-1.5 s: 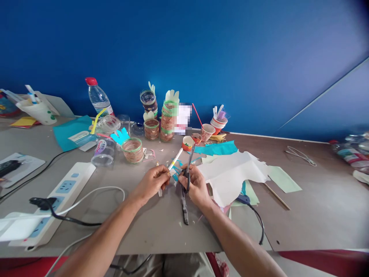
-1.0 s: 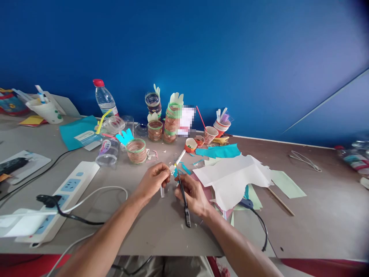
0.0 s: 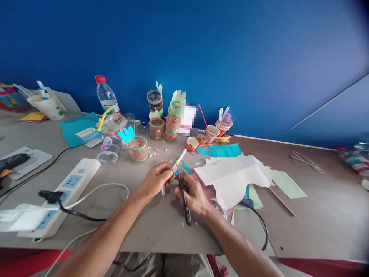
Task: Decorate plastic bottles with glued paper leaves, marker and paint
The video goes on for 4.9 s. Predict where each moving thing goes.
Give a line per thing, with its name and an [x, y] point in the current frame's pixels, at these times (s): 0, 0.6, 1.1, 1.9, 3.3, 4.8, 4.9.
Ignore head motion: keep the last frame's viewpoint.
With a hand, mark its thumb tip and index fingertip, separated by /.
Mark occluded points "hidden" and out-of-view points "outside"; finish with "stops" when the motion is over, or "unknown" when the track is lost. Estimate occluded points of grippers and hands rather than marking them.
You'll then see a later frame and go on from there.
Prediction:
right hand: [173, 190]/[176, 183] [174, 190]/[175, 185] [172, 188]/[176, 187] [173, 190]/[175, 188] [172, 191]/[175, 190] [172, 195]/[174, 193] [172, 195]/[174, 193]

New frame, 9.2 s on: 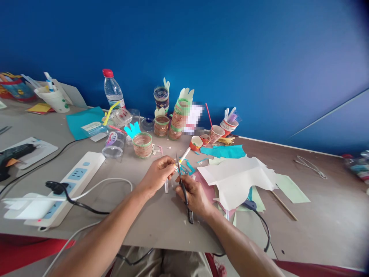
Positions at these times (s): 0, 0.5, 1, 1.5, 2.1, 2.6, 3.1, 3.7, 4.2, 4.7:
black-handled scissors: [180, 175] [180, 176] [181, 175] [192, 171] [189, 168] [193, 168] [198, 172] [197, 171] [196, 173] [201, 172]
small white paper cutout: [177, 165] [176, 164] [177, 164] [175, 162] [165, 155] [170, 161] [181, 182] hidden hidden hidden
left hand: [177, 166]/[174, 168] [175, 166]/[173, 168] [176, 167]/[174, 169] [175, 164]/[171, 167] [166, 156]/[162, 160] [171, 161]/[167, 165] [178, 181]/[177, 185] [175, 188]/[176, 193] [174, 193]/[175, 198] [176, 188]/[177, 193]
right hand: [175, 189]/[178, 187] [176, 190]/[177, 186] [176, 188]/[177, 185] [186, 176]/[185, 172] [187, 177]/[192, 162] [195, 175]/[198, 162] [200, 176]/[200, 162] [202, 176]/[196, 163] [199, 174]/[190, 170] [190, 189]/[181, 193]

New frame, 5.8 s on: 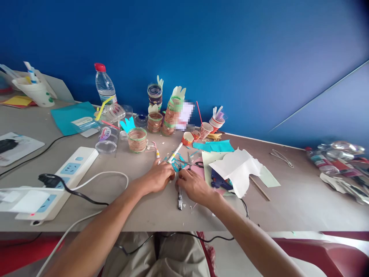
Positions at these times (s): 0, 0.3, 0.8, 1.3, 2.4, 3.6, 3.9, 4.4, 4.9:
black marker pen: [180, 195] [179, 194] [204, 175] [198, 177] [196, 180] stops
left hand: [168, 176]/[171, 182] [168, 180]/[171, 183] [166, 180]/[171, 182] [164, 182]/[172, 177] [164, 176]/[173, 173] [165, 176]/[172, 175] stops
right hand: [181, 181]/[178, 185] [181, 182]/[178, 186] [196, 176]/[197, 176] [192, 178]/[189, 179] [189, 182]/[186, 182] stops

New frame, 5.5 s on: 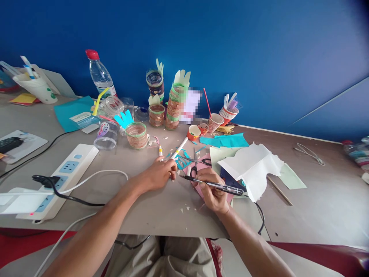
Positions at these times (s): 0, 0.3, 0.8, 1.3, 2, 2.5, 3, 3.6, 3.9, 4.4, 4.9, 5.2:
black marker pen: [212, 185] [215, 187] [203, 174] [202, 174] [202, 174] [202, 173] [204, 183] [198, 184] [195, 186] [192, 185] stops
left hand: [169, 172]/[173, 175] [169, 170]/[173, 171] [168, 164]/[170, 164] [156, 161]/[159, 167] [165, 163]/[164, 169] [165, 167]/[166, 173] [162, 170]/[165, 174] [160, 174]/[164, 177] stops
right hand: [202, 182]/[197, 182] [203, 178]/[197, 172] [199, 173]/[193, 167] [198, 173]/[192, 168] [197, 174]/[191, 169] [198, 173]/[192, 169] [199, 185]/[188, 174] [193, 184]/[182, 181] [188, 187]/[180, 183] [185, 186]/[177, 183] stops

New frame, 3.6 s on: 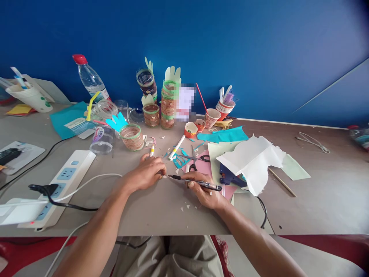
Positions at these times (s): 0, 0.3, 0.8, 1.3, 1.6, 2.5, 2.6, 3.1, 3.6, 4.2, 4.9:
right hand: [190, 183]/[180, 181] [185, 186]/[178, 183] [183, 185]/[175, 182] stops

